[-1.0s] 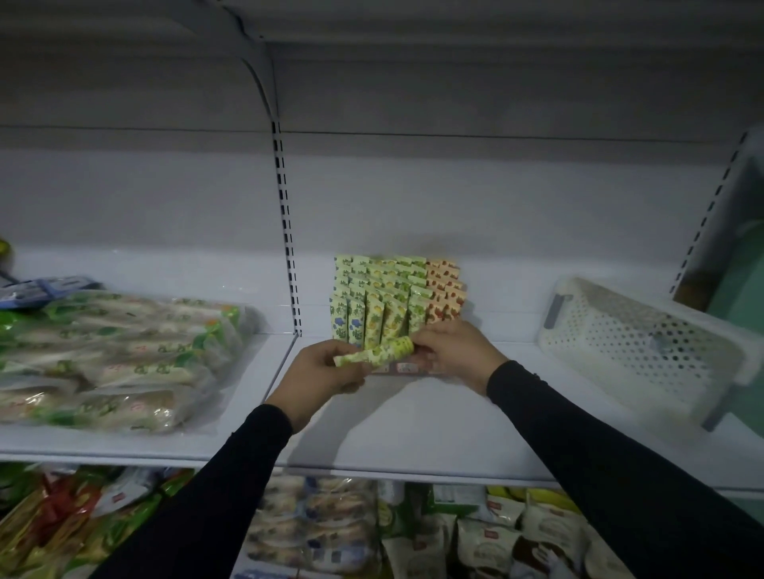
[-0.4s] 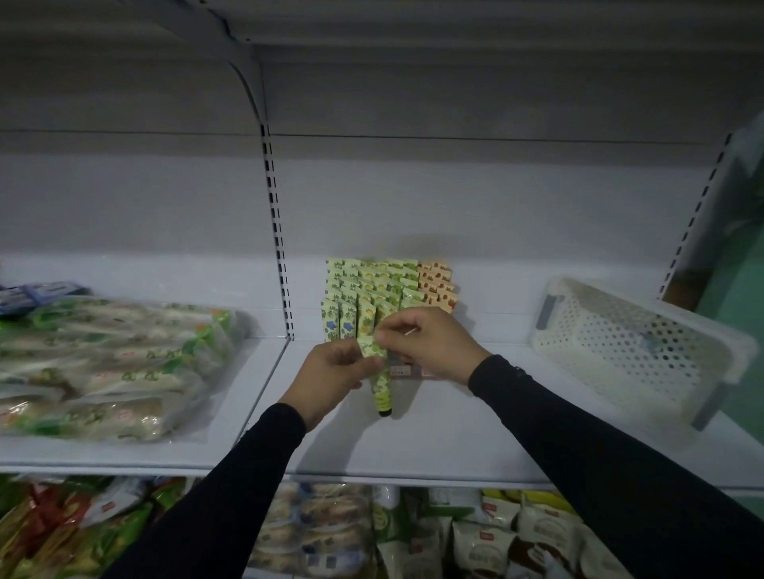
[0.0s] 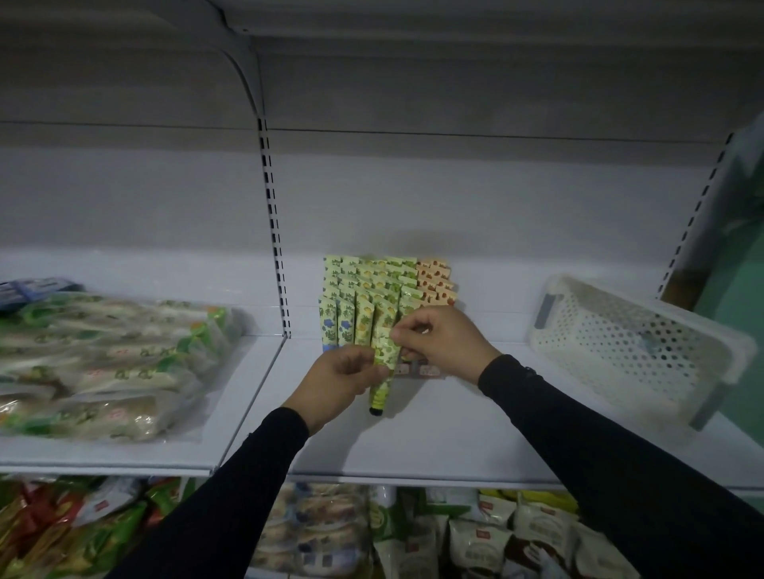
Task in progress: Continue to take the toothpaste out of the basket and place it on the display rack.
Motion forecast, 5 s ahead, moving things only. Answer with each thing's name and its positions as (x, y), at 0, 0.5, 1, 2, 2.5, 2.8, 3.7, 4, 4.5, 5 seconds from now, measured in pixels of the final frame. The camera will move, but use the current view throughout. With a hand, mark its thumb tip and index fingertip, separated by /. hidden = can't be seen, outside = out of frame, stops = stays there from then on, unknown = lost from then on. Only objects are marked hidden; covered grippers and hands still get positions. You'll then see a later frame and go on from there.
green patterned toothpaste tube: (383, 372) (413, 324) (399, 322) (394, 328) stops
left hand: (389, 368)/(371, 376) (371, 320)/(375, 304) (367, 338)/(378, 310) (359, 345)/(377, 309) (359, 344)/(377, 307) (360, 345)/(377, 308) (358, 346)/(375, 309) (358, 347)/(376, 310) (357, 346)/(375, 309) (367, 311)/(368, 282)
right hand: (391, 332)/(392, 333) (428, 296)/(432, 312) (406, 293)/(411, 312) (402, 306)/(406, 324) (403, 314)/(409, 325) (399, 314)/(404, 330) (397, 300)/(401, 314) (394, 301)/(407, 315) (400, 300)/(415, 313) (408, 273)/(415, 288)

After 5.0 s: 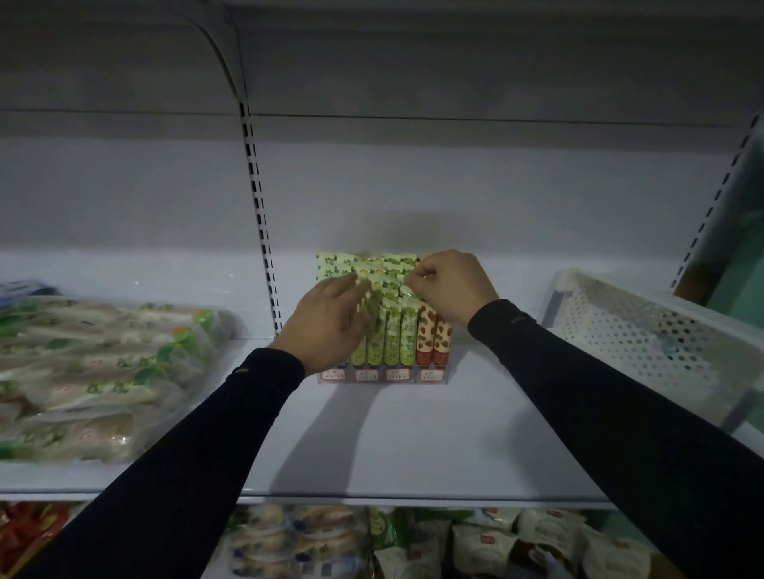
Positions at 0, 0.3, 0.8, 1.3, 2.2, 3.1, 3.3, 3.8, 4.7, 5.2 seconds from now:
left hand: (364, 315)/(365, 281) (371, 292)/(356, 264) (375, 293)/(363, 269) (375, 292)/(365, 269) (373, 292)/(361, 261) (377, 316)/(365, 275) (376, 315)/(364, 276) (368, 311)/(360, 281) (360, 319)/(350, 283) (363, 322)/(350, 282)
right hand: (408, 272)/(415, 288) (394, 280)/(397, 283) (396, 289)/(409, 303) (401, 267)/(410, 287) (424, 258)/(431, 277) (418, 290)/(427, 306) (430, 273)/(439, 294) (443, 300)/(461, 321) (444, 304)/(452, 327) (445, 303)/(468, 330)

